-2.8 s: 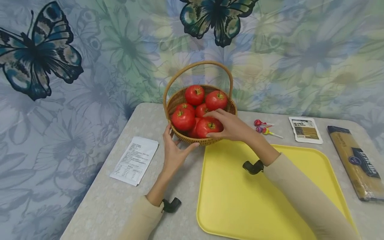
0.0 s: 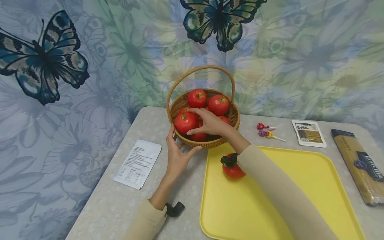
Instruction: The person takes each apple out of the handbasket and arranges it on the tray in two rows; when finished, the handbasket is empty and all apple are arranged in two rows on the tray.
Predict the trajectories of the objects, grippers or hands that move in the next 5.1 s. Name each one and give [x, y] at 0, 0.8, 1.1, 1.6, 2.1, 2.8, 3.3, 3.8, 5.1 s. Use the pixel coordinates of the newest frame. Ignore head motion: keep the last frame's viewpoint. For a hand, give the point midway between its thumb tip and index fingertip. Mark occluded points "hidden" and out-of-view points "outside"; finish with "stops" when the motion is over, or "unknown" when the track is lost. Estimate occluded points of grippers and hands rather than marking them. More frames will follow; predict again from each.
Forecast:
red apple: [186, 123] [227, 118] [262, 147] [262, 166] stops
red apple: [218, 105] [218, 105] [218, 105] [218, 105] [218, 105] [216, 104] [216, 104] [260, 123] [291, 169]
right hand: [183, 121] [224, 120] [260, 147] [262, 167] [247, 139] [206, 105] [207, 106] [252, 128] [272, 161]

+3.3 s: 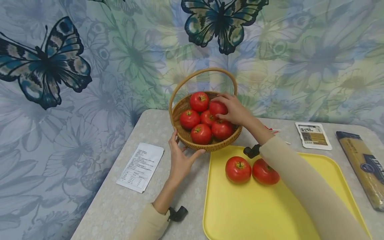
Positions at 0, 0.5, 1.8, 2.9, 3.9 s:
red apple: [218, 107] [263, 127] [296, 175] [294, 178] [294, 178]
right hand: [209, 109] [255, 132] [277, 165] [195, 97] [191, 99]

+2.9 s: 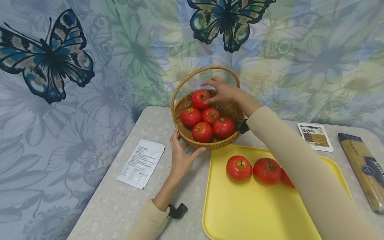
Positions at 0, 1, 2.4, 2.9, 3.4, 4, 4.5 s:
red apple: [201, 99] [201, 95] [336, 181] [336, 181] [348, 180] stops
right hand: [198, 95] [194, 96] [323, 180] [320, 176] [262, 135] [215, 126] [215, 124]

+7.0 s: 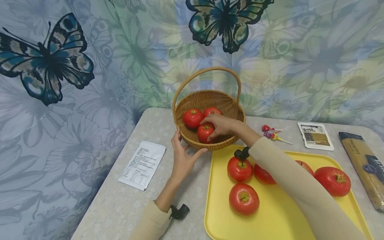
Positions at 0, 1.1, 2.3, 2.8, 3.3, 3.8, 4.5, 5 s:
red apple: [206, 133] [269, 170] [276, 199] stops
red apple: [212, 113] [212, 113] [212, 113] [212, 113] [209, 117] [212, 112] [285, 155] [318, 204]
right hand: [199, 133] [264, 172] [243, 152] [208, 114] [203, 118] [206, 114] [277, 157] [307, 206]

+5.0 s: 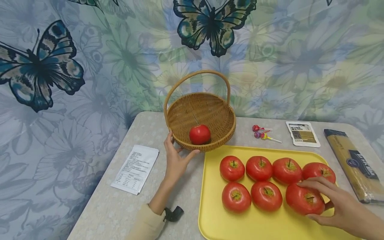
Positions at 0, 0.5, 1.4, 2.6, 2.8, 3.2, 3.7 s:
red apple: [200, 135] [200, 135] [200, 135] [240, 127] [285, 147] [329, 183] [335, 202]
right hand: [295, 202] [287, 203] [199, 130] [237, 128] [277, 147] [318, 180] [331, 202]

